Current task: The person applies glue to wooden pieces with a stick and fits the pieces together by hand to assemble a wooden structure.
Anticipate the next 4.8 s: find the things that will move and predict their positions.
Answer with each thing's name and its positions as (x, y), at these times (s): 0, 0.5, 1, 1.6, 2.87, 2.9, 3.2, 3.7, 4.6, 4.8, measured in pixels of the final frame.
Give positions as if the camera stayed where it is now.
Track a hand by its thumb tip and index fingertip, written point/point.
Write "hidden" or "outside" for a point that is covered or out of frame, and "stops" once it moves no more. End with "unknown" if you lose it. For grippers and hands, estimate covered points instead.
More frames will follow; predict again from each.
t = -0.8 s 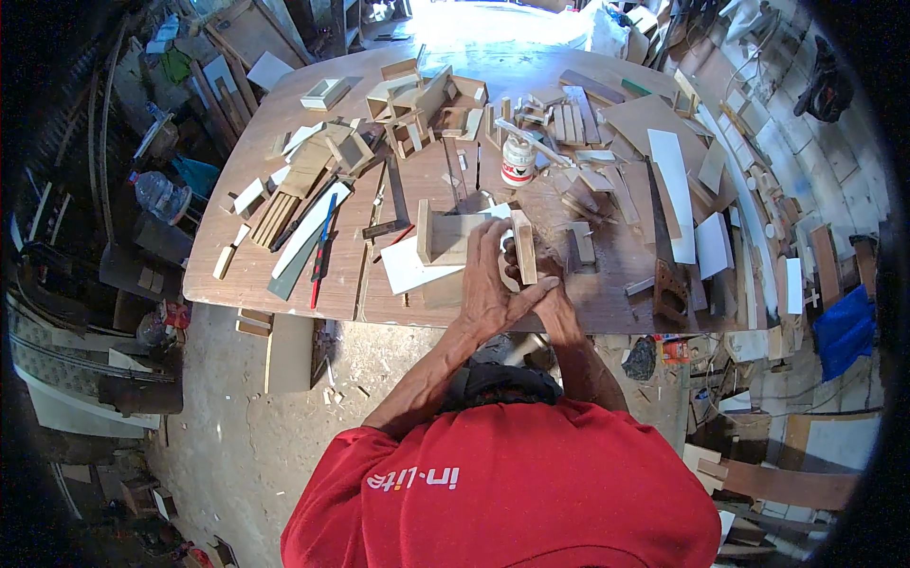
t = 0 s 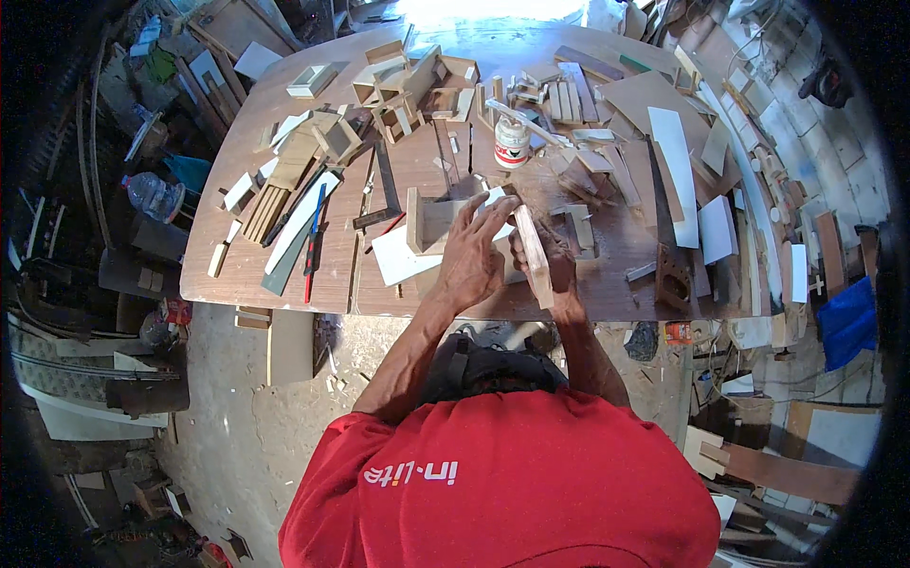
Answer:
small wooden panel with one white face: (533, 256) (520, 251) (505, 247) (489, 236) (469, 217) stops
left hand: (484, 252)/(513, 202) (497, 245)/(496, 230) (490, 252)/(489, 241) (491, 252)/(480, 239) (474, 249)/(462, 237) stops
right hand: (536, 224)/(514, 221) (537, 217)/(533, 205) (507, 243)/(526, 212) (487, 247)/(511, 208) (495, 233)/(484, 185) (495, 233)/(484, 184) (493, 230)/(483, 182) (494, 232)/(484, 186) (495, 238)/(482, 192) (497, 241)/(480, 199)

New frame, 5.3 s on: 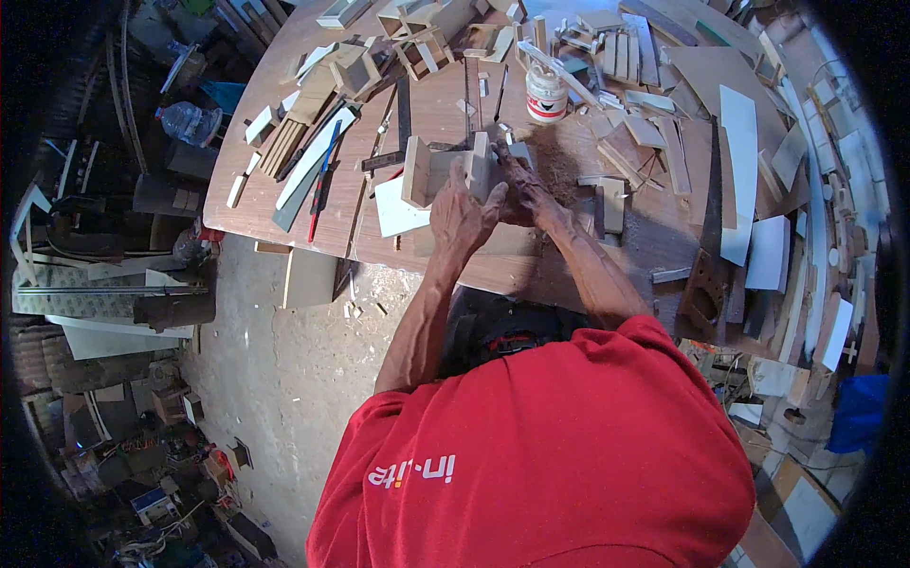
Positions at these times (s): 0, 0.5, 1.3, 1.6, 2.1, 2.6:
left hand: (501, 187)/(461, 160) (487, 182)/(465, 156) (499, 201)/(446, 154) (490, 229)/(430, 179) (484, 262)/(467, 228) (461, 287)/(460, 260)
right hand: (501, 201)/(497, 149) (564, 166)/(581, 145) (581, 176)/(587, 159) (587, 193)/(593, 175) (575, 209)/(577, 214) (559, 227)/(558, 238)

